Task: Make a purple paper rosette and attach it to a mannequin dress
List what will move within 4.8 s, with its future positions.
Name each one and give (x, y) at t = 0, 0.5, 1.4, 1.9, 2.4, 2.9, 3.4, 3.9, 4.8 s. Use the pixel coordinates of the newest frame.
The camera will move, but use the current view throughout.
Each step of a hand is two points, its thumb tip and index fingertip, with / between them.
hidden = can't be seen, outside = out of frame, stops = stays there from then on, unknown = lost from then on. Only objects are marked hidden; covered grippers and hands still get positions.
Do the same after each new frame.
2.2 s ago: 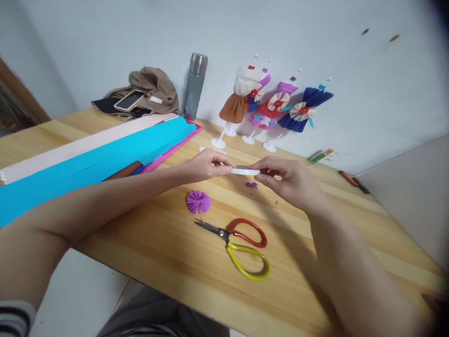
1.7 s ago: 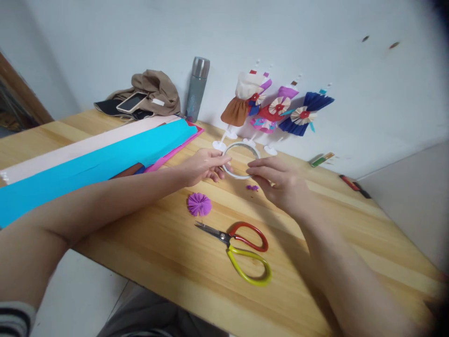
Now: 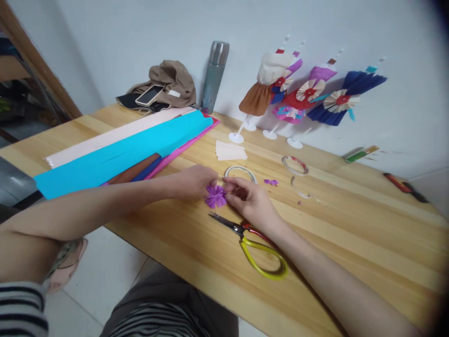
purple paper rosette: (216, 196) (245, 167) (323, 126) (325, 127) (330, 134) (319, 132) (320, 129) (314, 146) (301, 154)
left hand: (207, 191)/(206, 194) (235, 168)/(240, 155) (352, 145)/(339, 143) (342, 136)/(322, 136) (341, 148)/(340, 129) (345, 135)/(327, 133) (353, 130)/(323, 132) (325, 158)/(310, 155) (306, 171)/(300, 167)
right hand: (225, 195)/(219, 182) (259, 166)/(259, 155) (337, 132)/(333, 140) (327, 140)/(317, 137) (332, 140)/(336, 147) (339, 139)/(344, 135) (354, 141)/(338, 150) (305, 164)/(298, 160) (301, 166)/(293, 177)

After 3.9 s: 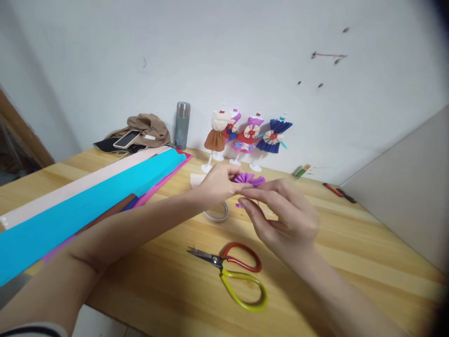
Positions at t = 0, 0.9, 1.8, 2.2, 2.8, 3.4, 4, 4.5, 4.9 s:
purple paper rosette: (248, 182) (244, 187) (256, 180) (256, 184) (257, 185) (256, 183) (256, 185) stops
left hand: (260, 188)/(251, 187) (253, 199)/(249, 196) (263, 183)/(264, 179) (265, 185)/(267, 184) (266, 184)/(267, 188) (265, 181)/(267, 185) (268, 183)/(269, 190) stops
right hand: (245, 196)/(236, 195) (243, 197)/(239, 207) (286, 182)/(291, 196) (284, 183)/(286, 195) (285, 178)/(285, 190) (283, 180)/(282, 191) (279, 182)/(276, 189) (275, 182)/(276, 186) (277, 181)/(280, 187)

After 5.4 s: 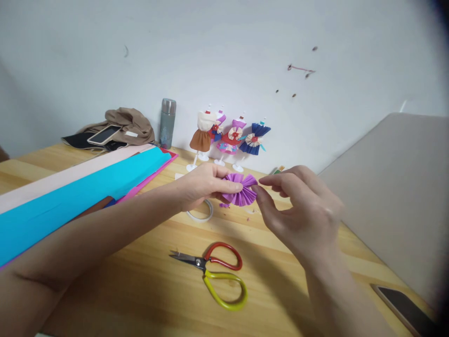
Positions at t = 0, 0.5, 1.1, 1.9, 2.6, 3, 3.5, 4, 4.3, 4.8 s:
purple paper rosette: (239, 189) (238, 187) (237, 183) (236, 181) (236, 184) (236, 184) (236, 187) (232, 190) (224, 195) (222, 196)
left hand: (249, 189)/(250, 192) (245, 184)/(247, 193) (246, 181)/(253, 178) (249, 179)/(250, 180) (246, 183)/(246, 187) (247, 182)/(247, 186) (250, 185)/(247, 189) (243, 174)/(243, 184) (239, 196)/(245, 184) (233, 202)/(247, 190)
right hand: (258, 184)/(261, 188) (260, 182)/(263, 186) (270, 194)/(278, 153) (256, 181)/(258, 160) (253, 181)/(251, 162) (253, 182)/(248, 165) (252, 182)/(246, 178) (248, 187)/(250, 198) (241, 193)/(243, 203) (229, 197)/(242, 206)

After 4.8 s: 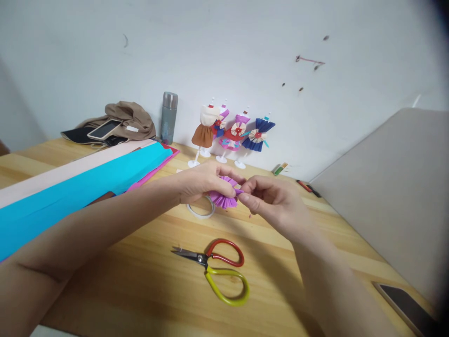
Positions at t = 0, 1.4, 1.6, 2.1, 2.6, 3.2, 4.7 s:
purple paper rosette: (225, 192) (233, 186) (233, 187) (236, 189) (236, 189) (236, 189) (243, 193)
left hand: (237, 198)/(251, 187) (245, 190)/(245, 174) (246, 189)/(246, 174) (246, 195)/(249, 178) (247, 194)/(249, 177) (247, 192)/(249, 176) (247, 197)/(252, 181)
right hand: (233, 193)/(246, 203) (258, 191)/(260, 199) (255, 195)/(252, 203) (259, 191)/(259, 203) (259, 192)/(261, 198) (257, 191)/(256, 200) (257, 194)/(261, 201)

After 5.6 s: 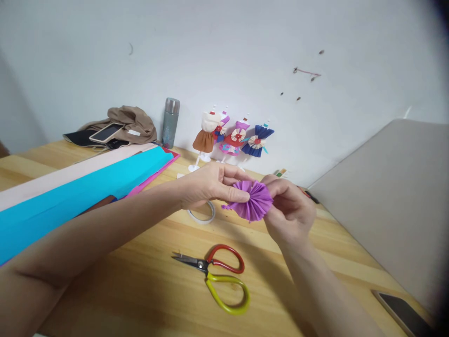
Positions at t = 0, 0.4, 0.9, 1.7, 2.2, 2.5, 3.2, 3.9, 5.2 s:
purple paper rosette: (252, 200) (249, 195) (244, 190) (241, 184) (235, 183) (234, 191) (233, 193) (239, 185) (233, 195)
left hand: (257, 203)/(260, 186) (256, 205)/(253, 198) (249, 195)/(250, 193) (242, 197)/(249, 182) (241, 188)/(245, 189) (236, 196)/(243, 197) (232, 198)/(238, 199) (242, 190)/(245, 185) (236, 199)/(244, 205)
right hand: (252, 198)/(263, 208) (261, 198)/(259, 203) (257, 192)/(256, 197) (242, 183)/(245, 192) (243, 183)/(244, 190) (242, 184)/(245, 194) (244, 186)/(244, 189) (244, 181)/(249, 193) (243, 190)/(244, 195)

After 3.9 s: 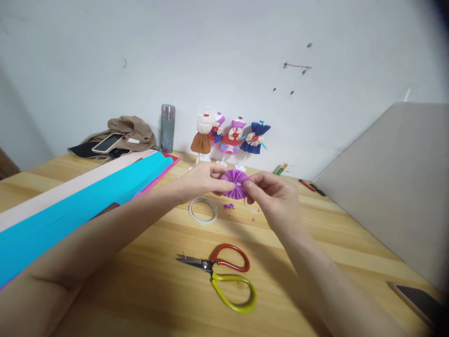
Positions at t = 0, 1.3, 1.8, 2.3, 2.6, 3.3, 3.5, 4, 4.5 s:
purple paper rosette: (235, 183) (230, 193) (231, 190) (230, 189) (236, 186) (233, 194) stops
left hand: (238, 188)/(242, 183) (234, 197)/(242, 202) (235, 196)/(240, 200) (235, 195)/(240, 198) (241, 198)/(245, 189) (236, 197)/(241, 203) (235, 198)/(239, 203) (236, 203)/(241, 202) (231, 206)/(238, 207)
right hand: (239, 179)/(245, 190) (239, 188)/(241, 192) (240, 187)/(244, 196) (237, 186)/(242, 194) (240, 183)/(244, 192) (236, 184)/(243, 190) (237, 188)/(240, 186) (237, 186)/(241, 189) (249, 190)/(248, 189)

